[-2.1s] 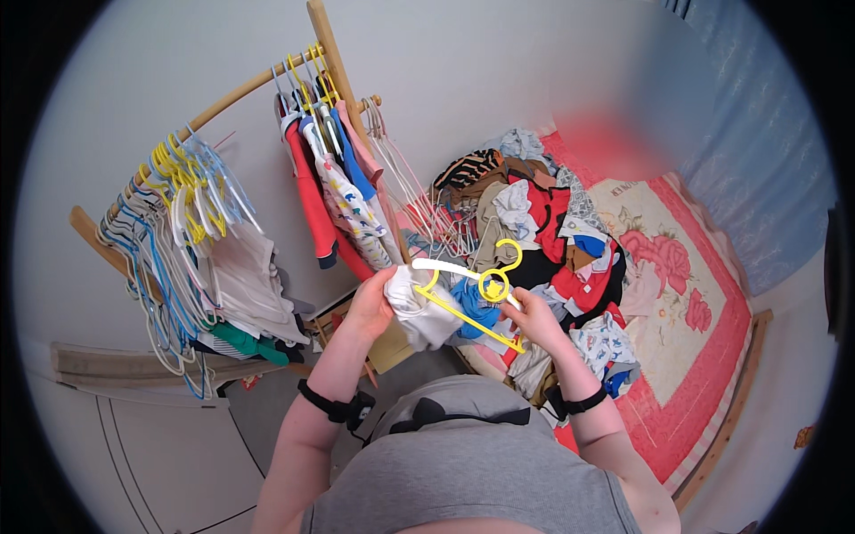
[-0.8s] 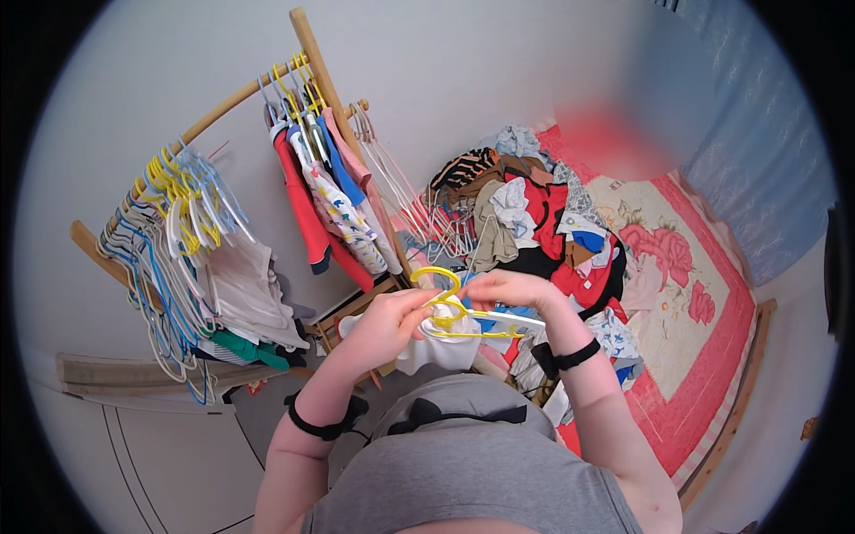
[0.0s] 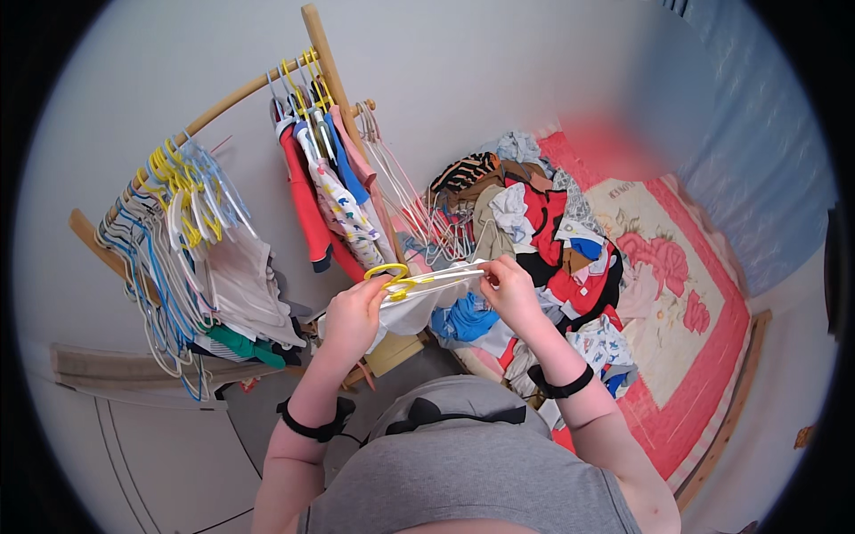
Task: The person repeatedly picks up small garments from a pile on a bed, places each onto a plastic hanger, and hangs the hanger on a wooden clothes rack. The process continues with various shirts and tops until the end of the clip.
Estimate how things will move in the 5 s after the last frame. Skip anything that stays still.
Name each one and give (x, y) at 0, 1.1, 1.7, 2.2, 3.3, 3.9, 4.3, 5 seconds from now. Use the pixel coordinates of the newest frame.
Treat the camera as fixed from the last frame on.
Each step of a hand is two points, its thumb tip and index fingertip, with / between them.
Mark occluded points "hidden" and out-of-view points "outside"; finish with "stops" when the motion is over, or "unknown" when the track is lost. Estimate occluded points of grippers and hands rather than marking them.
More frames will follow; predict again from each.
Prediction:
yellow and white plastic hanger: (402, 287) (404, 298) (404, 297) (408, 282) (369, 284) (261, 169) (254, 117) (261, 128)
small white T-shirt: (403, 312) (414, 316) (420, 326) (424, 327) (398, 335) (323, 255) (296, 213) (290, 221)
left hand: (382, 293)/(387, 280) (389, 301)/(393, 288) (390, 301)/(394, 289) (361, 299)/(356, 273) (283, 275)/(314, 282) (303, 288)/(301, 274) (316, 288)/(313, 273) (316, 295)/(312, 279)
right hand: (483, 281)/(482, 271) (464, 303)/(460, 296) (442, 302)/(465, 297) (452, 302)/(460, 299) (440, 309)/(421, 289) (298, 207)/(301, 211) (270, 155)/(267, 139) (247, 210)/(251, 174)

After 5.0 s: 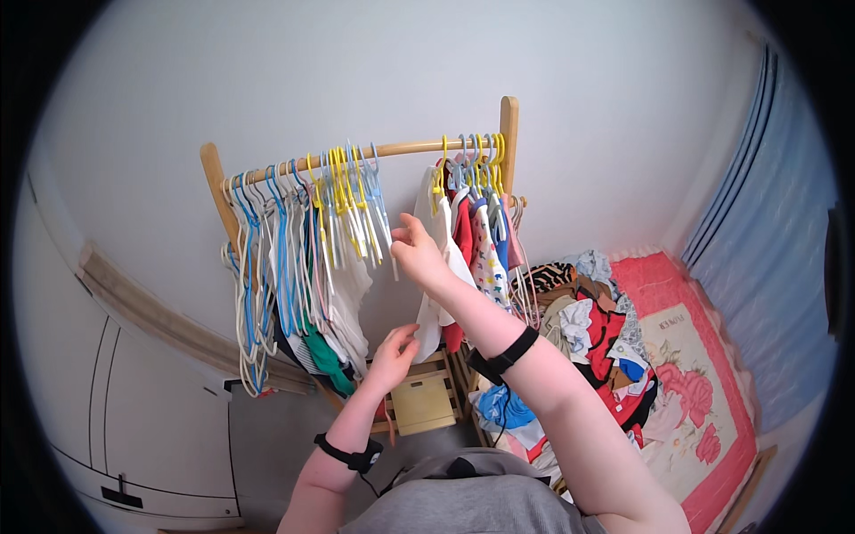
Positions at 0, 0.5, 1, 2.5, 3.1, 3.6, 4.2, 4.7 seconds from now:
blue and white plastic hanger: (377, 194) (374, 193) (406, 176) (584, 369) (598, 372) (610, 371) (576, 360) (617, 356)
left hand: (416, 343)/(414, 327) (425, 348)/(425, 332) (425, 351)/(425, 335) (533, 367)/(537, 364) (557, 367)/(556, 364) (543, 373)/(538, 371) (537, 389)/(532, 388) (546, 385)/(543, 383)
right hand: (393, 245)/(403, 214) (372, 224)/(387, 214) (420, 220)/(423, 205) (597, 391)/(588, 381) (594, 389)/(588, 390) (599, 380)/(597, 383) (576, 373)/(578, 372) (604, 365)/(595, 366)

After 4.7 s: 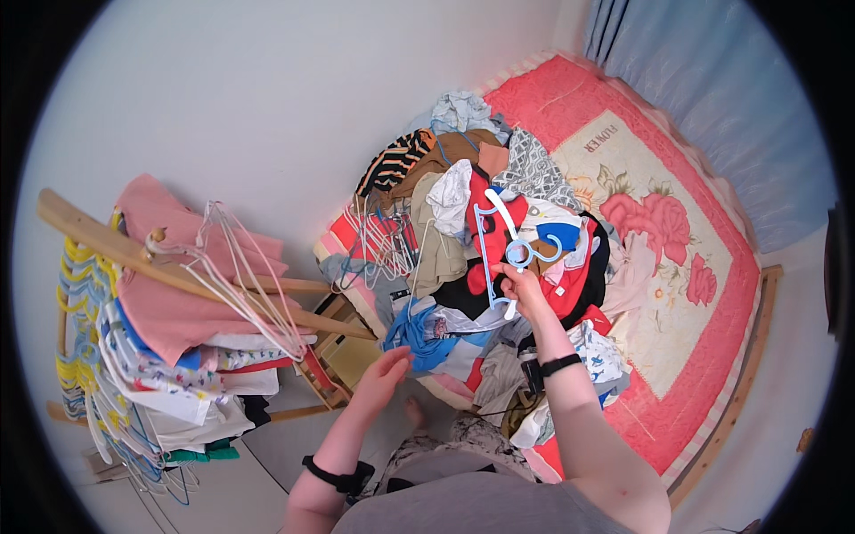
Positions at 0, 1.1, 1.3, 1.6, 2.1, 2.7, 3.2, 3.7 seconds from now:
blue and white plastic hanger: (516, 254) (361, 400) (350, 395) (315, 430) (334, 435) (371, 416) (412, 383) (416, 391)
red top with black trim: (492, 234) (368, 431) (358, 429) (347, 464) (375, 449) (377, 429) (390, 409) (350, 402)
left hand: (405, 361)/(408, 348) (365, 424)/(360, 415) (335, 428)/(336, 417) (337, 438)/(343, 429) (354, 432)/(350, 413) (344, 412)/(337, 403) (309, 382)/(317, 372) (296, 376)/(308, 373)
right hand: (506, 264)/(493, 268) (371, 441)/(359, 396) (366, 417)/(361, 397) (333, 466)/(318, 430) (331, 452)/(334, 445) (367, 437)/(372, 427) (422, 404)/(429, 400) (422, 415)/(421, 393)

